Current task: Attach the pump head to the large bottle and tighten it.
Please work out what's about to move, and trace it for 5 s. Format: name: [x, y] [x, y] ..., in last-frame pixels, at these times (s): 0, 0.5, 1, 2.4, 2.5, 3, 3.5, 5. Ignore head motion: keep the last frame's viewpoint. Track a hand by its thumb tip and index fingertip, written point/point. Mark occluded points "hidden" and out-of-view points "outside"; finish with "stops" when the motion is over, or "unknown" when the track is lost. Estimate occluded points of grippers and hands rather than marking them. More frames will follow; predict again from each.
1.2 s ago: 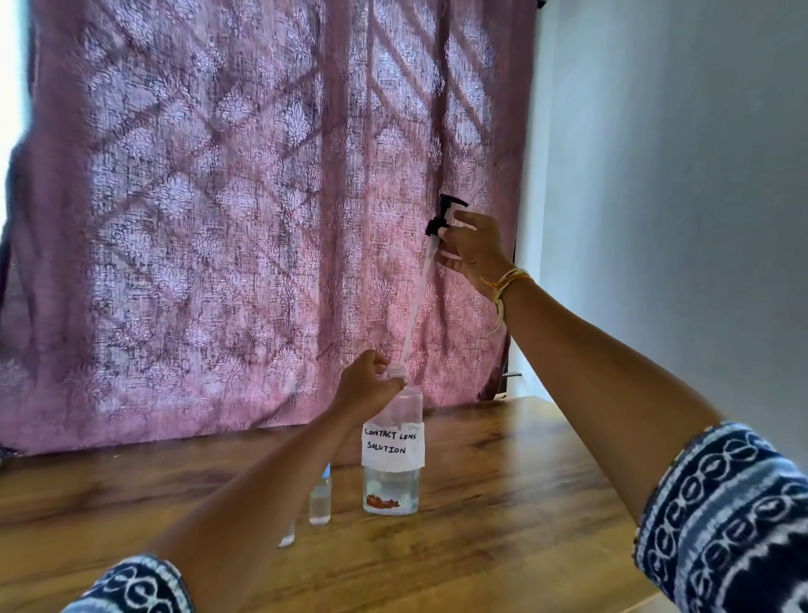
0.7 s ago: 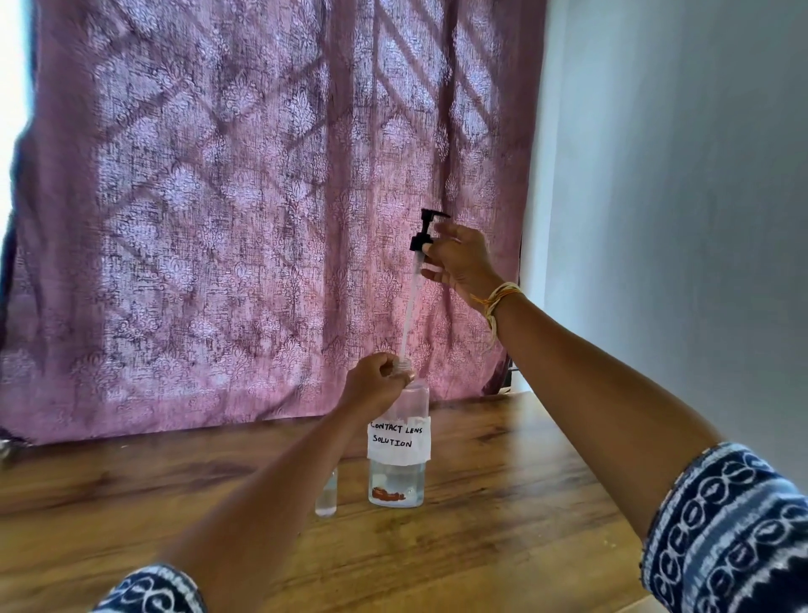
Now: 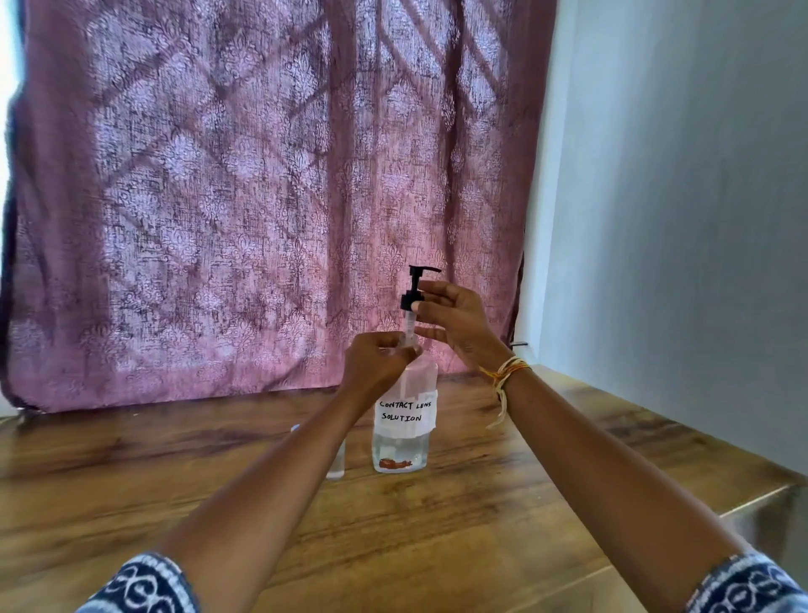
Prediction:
black pump head with dip tube: [413, 293] [401, 326] [399, 331] [398, 339] [398, 339] [398, 340] [398, 338] [388, 328]
large clear bottle labeled contact lens solution: [404, 412] [397, 440] [395, 444] [393, 445] [394, 446] [394, 445] [393, 446] [388, 417]
left hand: [419, 345]/[415, 346] [411, 356]/[409, 360] [407, 369]/[401, 362] [411, 371]/[401, 368] [411, 369]/[401, 367] [411, 371]/[401, 369] [409, 372]/[398, 368] [376, 504]/[357, 450]
right hand: [413, 308]/[415, 291] [403, 345]/[398, 327] [389, 358]/[399, 338] [400, 355]/[388, 332] [395, 359]/[393, 337] [399, 358]/[388, 337] [395, 364]/[381, 342] [379, 481]/[398, 435]

